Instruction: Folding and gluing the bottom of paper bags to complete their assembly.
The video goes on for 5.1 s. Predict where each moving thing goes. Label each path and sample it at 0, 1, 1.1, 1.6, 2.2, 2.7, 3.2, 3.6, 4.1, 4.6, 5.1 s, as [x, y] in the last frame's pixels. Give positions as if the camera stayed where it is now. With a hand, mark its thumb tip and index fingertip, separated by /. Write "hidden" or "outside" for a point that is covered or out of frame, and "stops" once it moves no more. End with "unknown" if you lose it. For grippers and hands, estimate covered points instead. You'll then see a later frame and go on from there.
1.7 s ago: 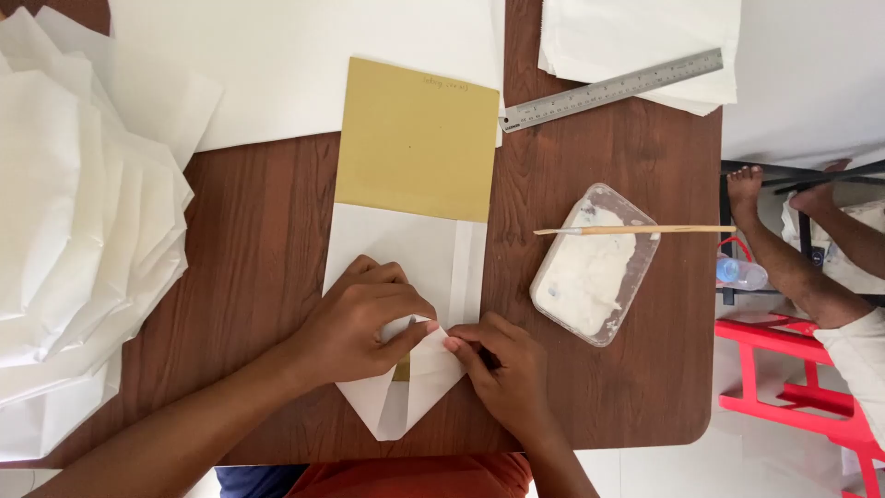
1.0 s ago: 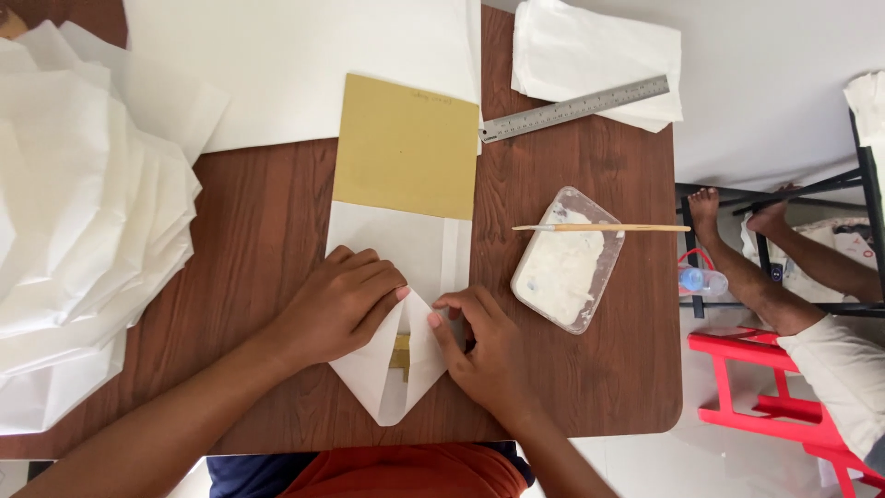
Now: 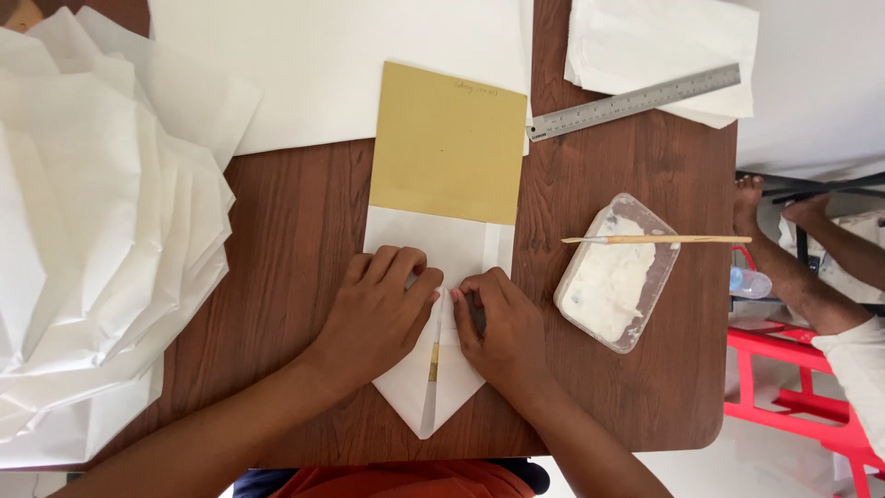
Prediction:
left hand: [432, 290]/[430, 286] [417, 316]/[440, 296] [416, 314]/[440, 300] [421, 325]/[448, 286] [413, 316]/[448, 284] [415, 322]/[454, 283] [420, 320]/[451, 287] [425, 321]/[435, 286] [421, 312]/[417, 316] [419, 327]/[407, 326] [415, 322]/[398, 323]
right hand: [456, 290]/[462, 297] [461, 290]/[468, 291] [474, 287]/[472, 286] [454, 353]/[447, 322] outside/[403, 451] [610, 391]/[601, 364] [730, 239]/[675, 248] [804, 264]/[749, 281] [494, 311]/[503, 301] [462, 315]/[475, 317] [467, 327]/[477, 326]

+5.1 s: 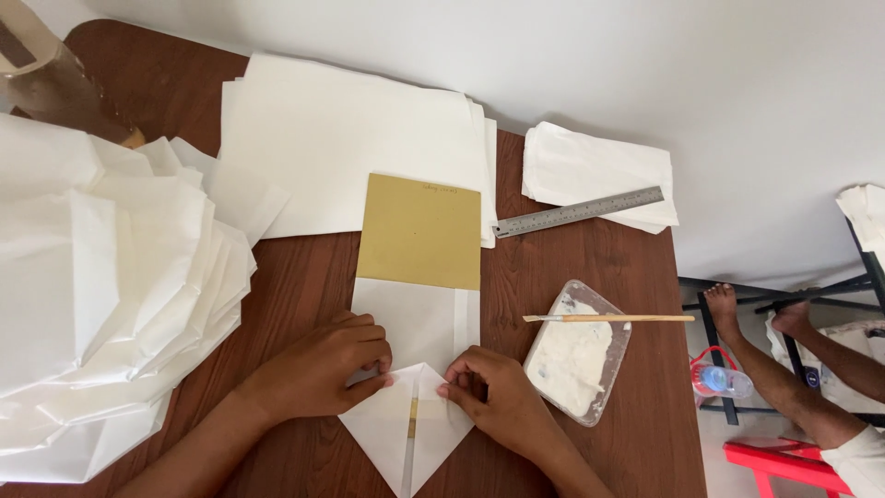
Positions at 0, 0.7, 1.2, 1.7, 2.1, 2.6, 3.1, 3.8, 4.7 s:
left hand: [392, 379]/[377, 380] [383, 381]/[379, 386] [420, 359]/[415, 370] [421, 375]/[402, 367] [374, 367]/[372, 375] [366, 373]/[376, 372] [363, 375]/[374, 375] [360, 378]/[379, 382] [402, 404]/[384, 378]
right hand: [440, 389]/[449, 388] [445, 390]/[448, 391] [448, 402]/[448, 395] [443, 383]/[449, 392] [438, 385]/[438, 383] [437, 381]/[429, 378] [431, 387]/[420, 382] [408, 407]/[411, 395] [420, 403]/[409, 405]

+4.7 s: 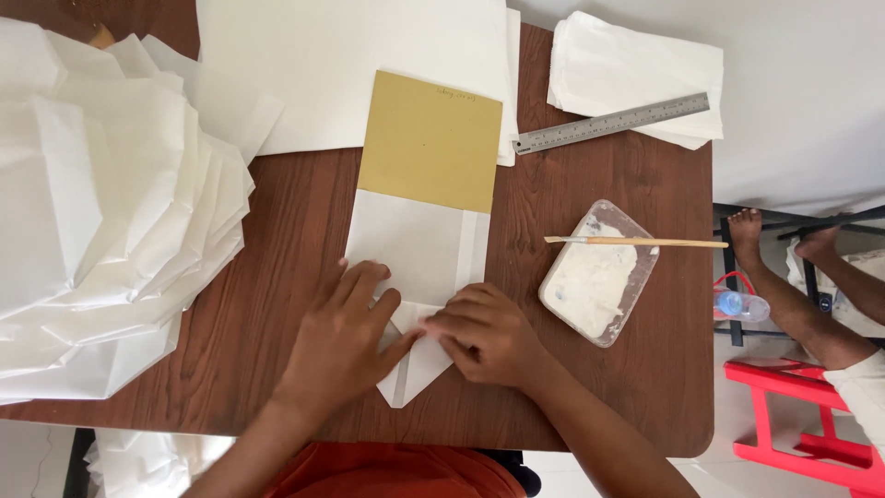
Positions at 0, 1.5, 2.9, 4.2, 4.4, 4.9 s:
left hand: [415, 328]/[395, 302] [404, 339]/[387, 290] [375, 333]/[385, 293] [391, 337]/[385, 293] [417, 331]/[422, 306] [418, 266]/[407, 268]
right hand: [433, 327]/[422, 329] [411, 385]/[405, 311] [417, 386]/[423, 292] [452, 293]/[461, 293] [460, 300]/[463, 308] [457, 319]/[448, 306]

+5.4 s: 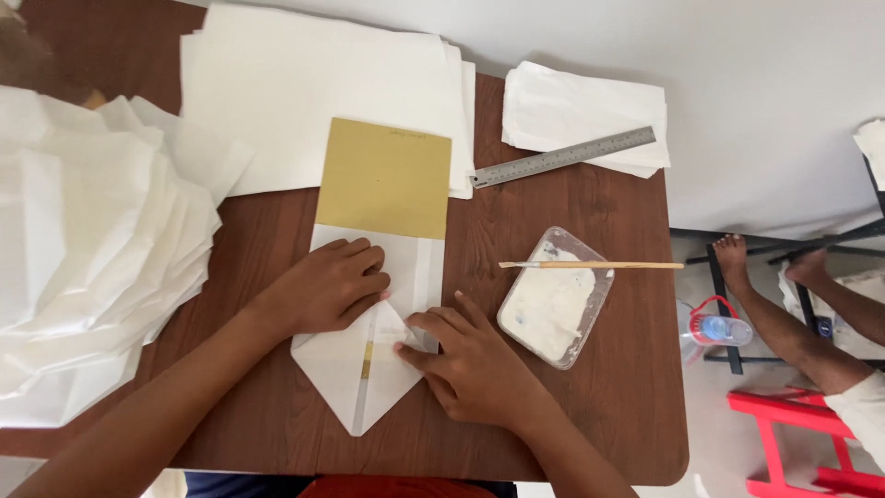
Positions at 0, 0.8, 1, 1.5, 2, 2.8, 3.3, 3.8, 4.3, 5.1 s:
white paper bag: [373, 320] [371, 312] [371, 311] [371, 314] [365, 312] [376, 316] [367, 305] [373, 302] stops
wooden glue brush: [592, 264] [592, 264] [592, 264] [592, 264] [592, 264] [607, 256] [685, 337] [678, 338] [676, 338] [641, 316]
left hand: [386, 292]/[365, 293] [390, 330]/[368, 310] [386, 332]/[380, 315] [378, 321]/[388, 299] [364, 317]/[385, 290] [365, 330]/[402, 294] [336, 333]/[375, 305] [339, 338]/[381, 299] [340, 336]/[379, 299] [346, 332]/[382, 299]
right hand: [426, 367]/[399, 350] [393, 325]/[407, 324] [396, 326]/[408, 322] [410, 322]/[417, 307] [701, 299]/[702, 300] [642, 241]/[640, 261] [684, 333]/[680, 327] [673, 331]/[664, 326] [670, 330]/[659, 325] [640, 311]/[627, 309]

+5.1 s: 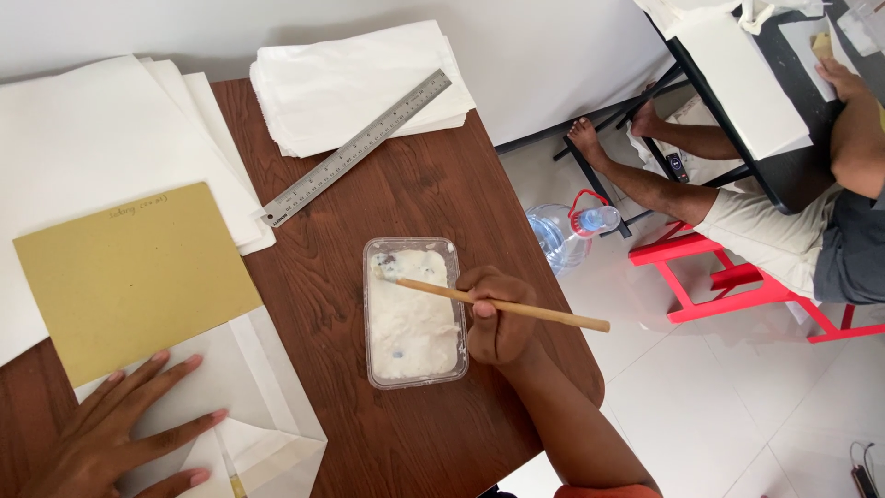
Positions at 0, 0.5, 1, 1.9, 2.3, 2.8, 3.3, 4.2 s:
white paper bag: [217, 419] [218, 419] [216, 436] [215, 453] stops
wooden glue brush: [489, 302] [504, 300] [516, 273] [398, 379] [293, 495] [293, 469] outside outside
left hand: [199, 474]/[222, 415] [200, 473]/[223, 414] [198, 477]/[220, 429] outside/[215, 418] outside/[218, 414] stops
right hand: [482, 304]/[476, 299] [502, 301]/[490, 298] [539, 259]/[523, 267] [433, 337]/[446, 328] [373, 477]/[358, 461] [348, 431]/[349, 421] outside/[370, 491] [325, 487]/outside

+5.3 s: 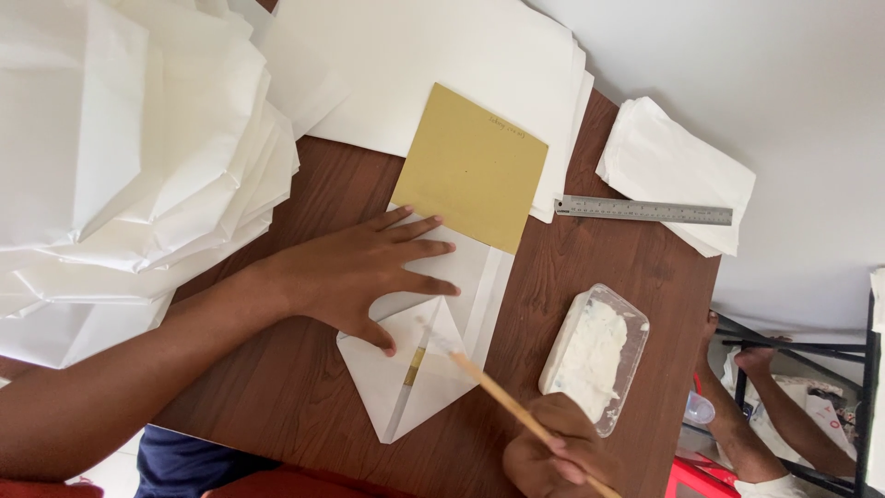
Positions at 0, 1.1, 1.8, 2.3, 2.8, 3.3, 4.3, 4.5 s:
wooden glue brush: [526, 418] [611, 405] [592, 411] [603, 378] [592, 400] [558, 429] [533, 423] [526, 440]
right hand: [572, 469]/[555, 446] [632, 408]/[601, 395] [602, 423]/[579, 402] [625, 381]/[597, 373] [596, 393]/[581, 383] [578, 453]/[566, 427] [549, 447]/[554, 460] [525, 452]/[519, 431]

